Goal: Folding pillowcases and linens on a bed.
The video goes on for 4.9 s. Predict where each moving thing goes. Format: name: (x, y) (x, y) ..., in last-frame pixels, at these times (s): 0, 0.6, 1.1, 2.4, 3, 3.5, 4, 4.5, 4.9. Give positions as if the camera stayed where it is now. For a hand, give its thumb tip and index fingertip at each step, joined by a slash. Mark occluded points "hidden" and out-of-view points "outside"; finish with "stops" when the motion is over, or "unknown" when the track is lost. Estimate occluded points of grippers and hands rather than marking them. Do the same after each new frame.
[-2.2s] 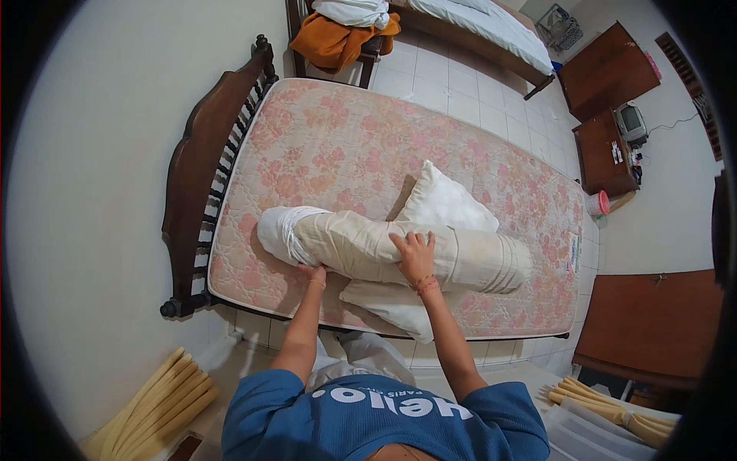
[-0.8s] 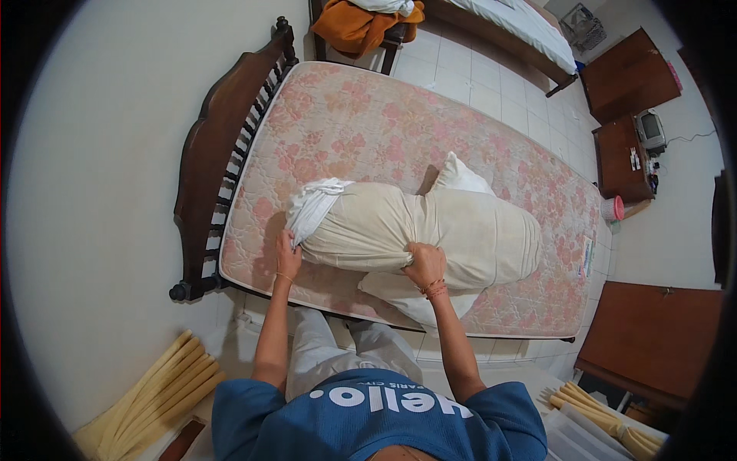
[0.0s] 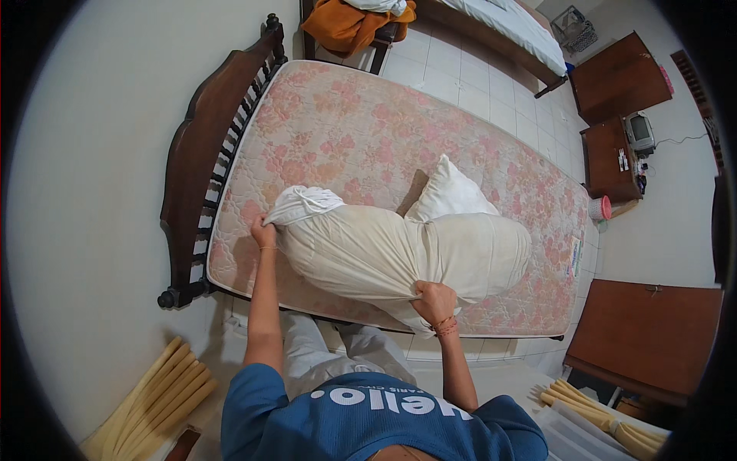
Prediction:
white bolster cover: (302, 205) (314, 232) (323, 242) (272, 271) (299, 263) (299, 318) (276, 405) (195, 176) (221, 215)
left hand: (250, 224)/(249, 218) (299, 233)/(303, 216) (272, 235)/(267, 220) (259, 314)/(243, 244) (219, 253)/(203, 211) (153, 287)/(162, 264) (176, 398)/(204, 394) (126, 200)/(91, 155) (140, 271)/(139, 256)
right hand: (415, 297)/(415, 292) (363, 274)/(373, 253) (392, 228)/(401, 218) (316, 257)/(324, 244) (437, 258)/(432, 226) (493, 268)/(493, 241) (439, 406)/(424, 409) (474, 239)/(454, 194) (411, 303)/(406, 285)

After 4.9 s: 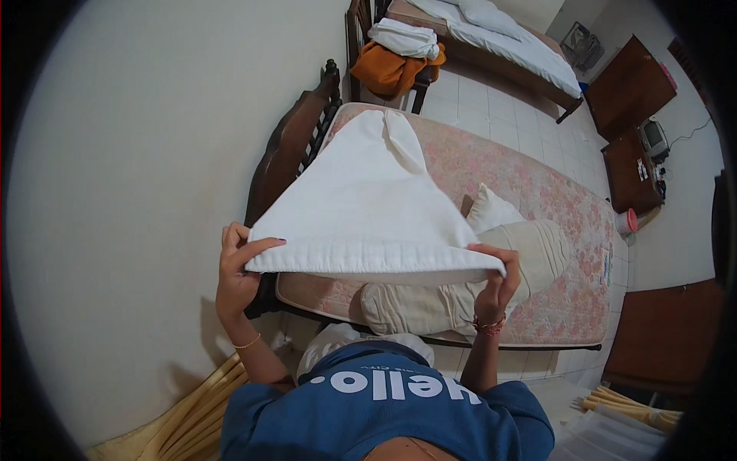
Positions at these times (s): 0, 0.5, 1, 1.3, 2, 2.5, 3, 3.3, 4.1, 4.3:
white bolster cover: (371, 207) (370, 261) (368, 246) (371, 244) (369, 243) (365, 192) (359, 226) (354, 227) (370, 225) (380, 236)
left hand: (267, 256)/(275, 241) (292, 294)/(298, 287) (312, 256)/(314, 250) (329, 220)/(331, 218) (361, 230)/(344, 222) (336, 185)/(337, 182) (330, 237)/(330, 232) (324, 220)/(320, 216) (328, 218)/(320, 207) (334, 226)/(336, 209)
right hand: (498, 266)/(491, 259) (431, 287)/(438, 291) (425, 273)/(427, 269) (422, 233)/(422, 229) (392, 227)/(412, 227) (392, 187)/(394, 186) (387, 246)/(388, 235) (386, 230)/(395, 223) (403, 231)/(420, 216) (427, 250)/(437, 221)

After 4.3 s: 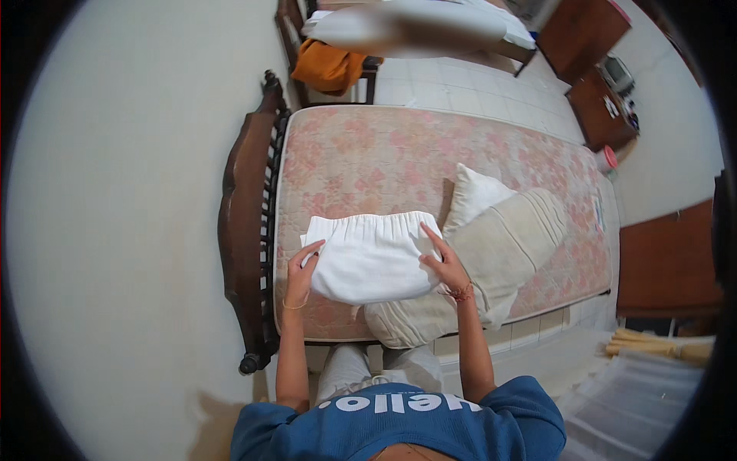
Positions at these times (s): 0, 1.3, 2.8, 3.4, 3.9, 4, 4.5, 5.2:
white bolster cover: (371, 257) (552, 289) (626, 266) (642, 268) (645, 266) (646, 267) (648, 273) (657, 262)
left hand: (319, 257)/(316, 238) (512, 278)/(515, 268) (616, 267)/(614, 257) (634, 272)/(633, 263) (640, 273)/(637, 265) (640, 276)/(638, 269) (641, 292)/(640, 282) (650, 282)/(650, 270)
right hand: (424, 259)/(427, 225) (586, 293)/(573, 281) (638, 268)/(635, 260) (651, 266)/(648, 260) (653, 260)/(650, 254) (653, 259)/(650, 253) (656, 261)/(652, 257) (666, 248)/(660, 246)

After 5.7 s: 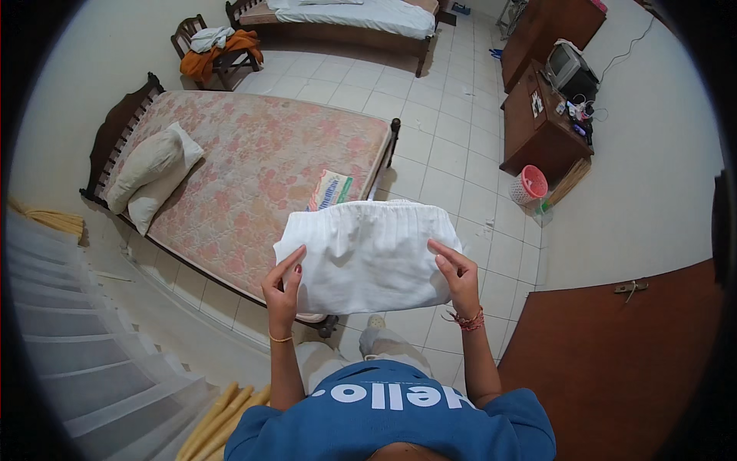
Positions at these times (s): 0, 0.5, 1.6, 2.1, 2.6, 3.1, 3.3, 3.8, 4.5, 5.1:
white bolster cover: (370, 256) (425, 231) (458, 71) (433, 34) (391, 7) outside outside outside outside (240, 4)
left hand: (300, 268)/(299, 247) (376, 234)/(367, 213) (416, 55)/(422, 58) (401, 24)/(403, 27) (365, 2)/(367, 4) outside outside outside outside (236, 4)/(234, 8)
right hand: (438, 259)/(431, 244) (488, 234)/(479, 224) (494, 65)/(486, 64) (459, 23)/(451, 24) outside outside outside outside outside outside

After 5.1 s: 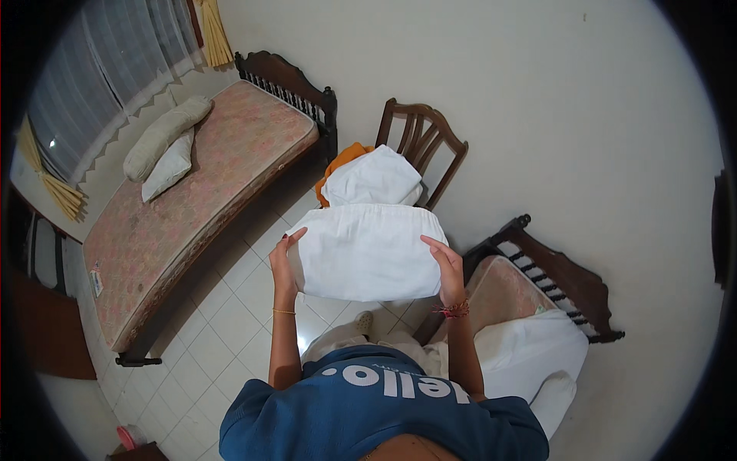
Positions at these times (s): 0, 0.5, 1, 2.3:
white bolster cover: (366, 251) (373, 214) (375, 190) (374, 189)
left hand: (283, 237)/(304, 231) (311, 222)/(319, 214) (340, 213)/(335, 206) (357, 261)/(355, 256)
right hand: (432, 248)/(423, 238) (421, 192)/(412, 185) (410, 167)/(398, 160) (392, 204)/(384, 198)

